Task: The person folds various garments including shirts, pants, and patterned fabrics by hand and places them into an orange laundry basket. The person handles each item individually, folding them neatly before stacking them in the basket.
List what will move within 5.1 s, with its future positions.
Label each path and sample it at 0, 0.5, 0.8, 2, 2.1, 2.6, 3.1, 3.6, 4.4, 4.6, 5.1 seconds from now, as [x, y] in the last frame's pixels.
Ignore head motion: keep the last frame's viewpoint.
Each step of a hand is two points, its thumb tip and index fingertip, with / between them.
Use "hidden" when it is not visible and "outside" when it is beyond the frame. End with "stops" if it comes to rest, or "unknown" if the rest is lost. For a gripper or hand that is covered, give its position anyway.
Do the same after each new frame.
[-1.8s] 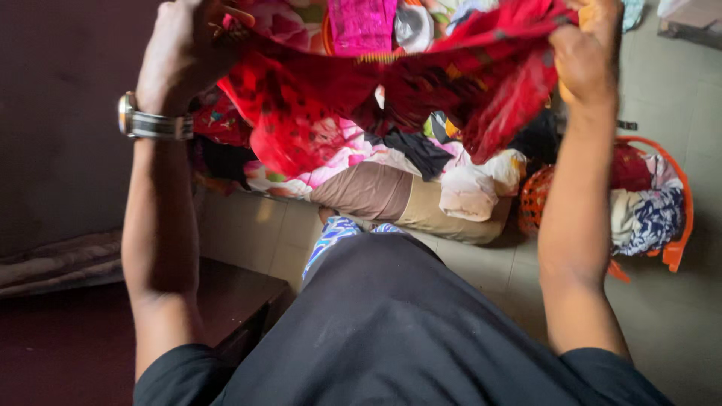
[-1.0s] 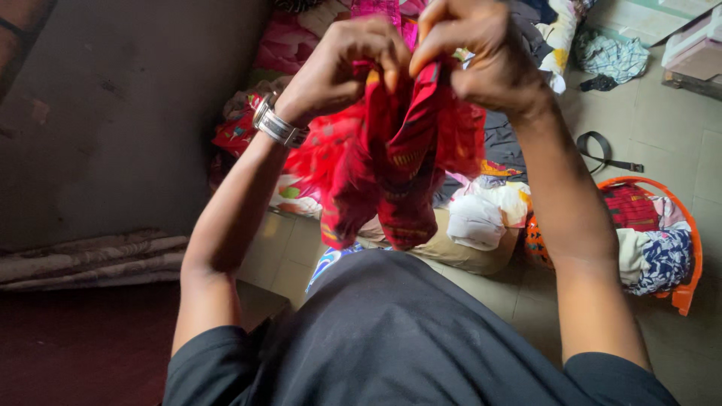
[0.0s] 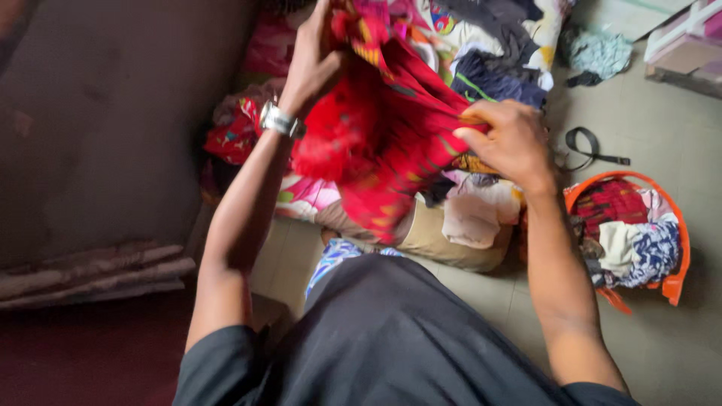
red garment with yellow and dark stripes: [384, 130] [379, 143] [385, 154] [384, 145] [399, 139] [411, 126] [392, 204] [391, 228] [411, 181] [422, 192] [474, 240]
left hand: [345, 47]/[346, 7] [377, 89]/[374, 56] [384, 74]/[368, 57] [342, 94]/[336, 65] [311, 99]/[301, 75] [400, 217]/[403, 162] [390, 234]/[395, 216] [376, 252]/[360, 188] [403, 183]/[403, 158] [414, 172]/[413, 151] [442, 274]/[453, 211]
right hand: [455, 132]/[465, 118] [445, 138]/[452, 118] [414, 135]/[415, 120] [411, 180]/[405, 154] [419, 161]/[420, 134] [427, 172]/[417, 167] [406, 181]/[394, 156] [433, 178]/[407, 180] [413, 215]/[419, 167] [432, 211]/[438, 174] [474, 255]/[496, 226]

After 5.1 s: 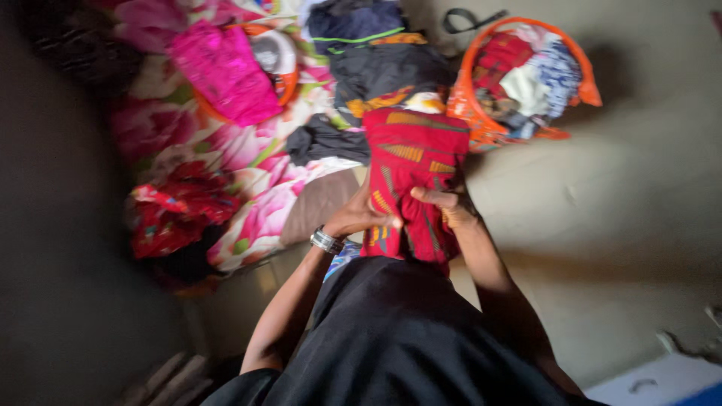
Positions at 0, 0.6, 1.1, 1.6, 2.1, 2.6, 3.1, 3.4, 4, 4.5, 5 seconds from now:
red garment with yellow and dark stripes: [413, 175] [403, 221] [455, 243] [554, 135] [476, 119] [477, 121] [468, 122] [468, 125] [468, 118] [483, 95] [466, 101]
left hand: [398, 221]/[384, 157] [420, 247]/[410, 251] [461, 259]/[462, 244] [468, 167]/[455, 162] [507, 136]/[464, 110] [498, 137]/[476, 98] [496, 132]/[472, 101] [494, 133]/[471, 101] [491, 129]/[467, 97] [462, 127]/[444, 112] [347, 184]/[341, 178]
right hand: [418, 189]/[427, 152] [460, 256]/[501, 232] [480, 281]/[470, 266] [548, 146]/[558, 134] [486, 129]/[480, 125] [489, 121]/[497, 116] [483, 94]/[500, 63] [482, 97]/[499, 66] [479, 94]/[496, 68] [457, 104]/[469, 77] [353, 169]/[350, 148]

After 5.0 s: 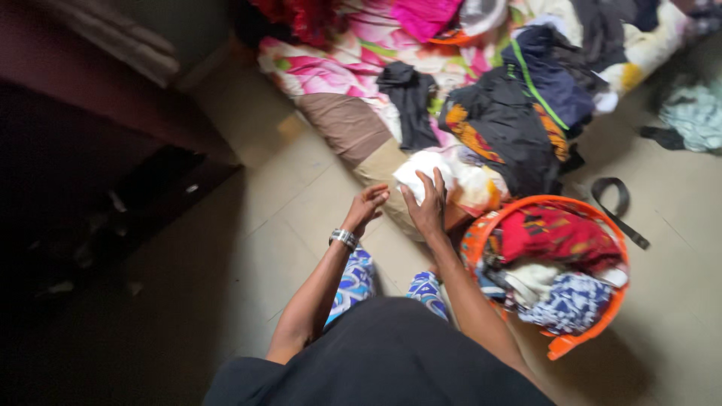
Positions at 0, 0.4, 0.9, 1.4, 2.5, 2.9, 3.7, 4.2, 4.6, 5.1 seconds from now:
red garment with colourful floral print: [299, 16] [299, 16] [299, 16] [299, 16] [241, 11] [241, 6] [300, 12] [290, 83] [308, 84] [299, 77]
left hand: [387, 196]/[387, 188] [321, 154]/[323, 144] [295, 97]/[300, 88] [278, 61]/[281, 55] [277, 26]/[268, 17] [230, 14]/[229, 3] [272, 91]/[277, 72] [265, 60]/[264, 21] [276, 64]/[287, 60] [240, 25]/[246, 35]
right hand: [405, 191]/[420, 174] [316, 154]/[329, 135] [278, 83]/[288, 63] [264, 57]/[276, 43] [279, 80]/[294, 75] [268, 51]/[282, 47] [283, 31]/[279, 17] [314, 49]/[316, 42] [318, 44]/[326, 40] [358, 64]/[370, 41]

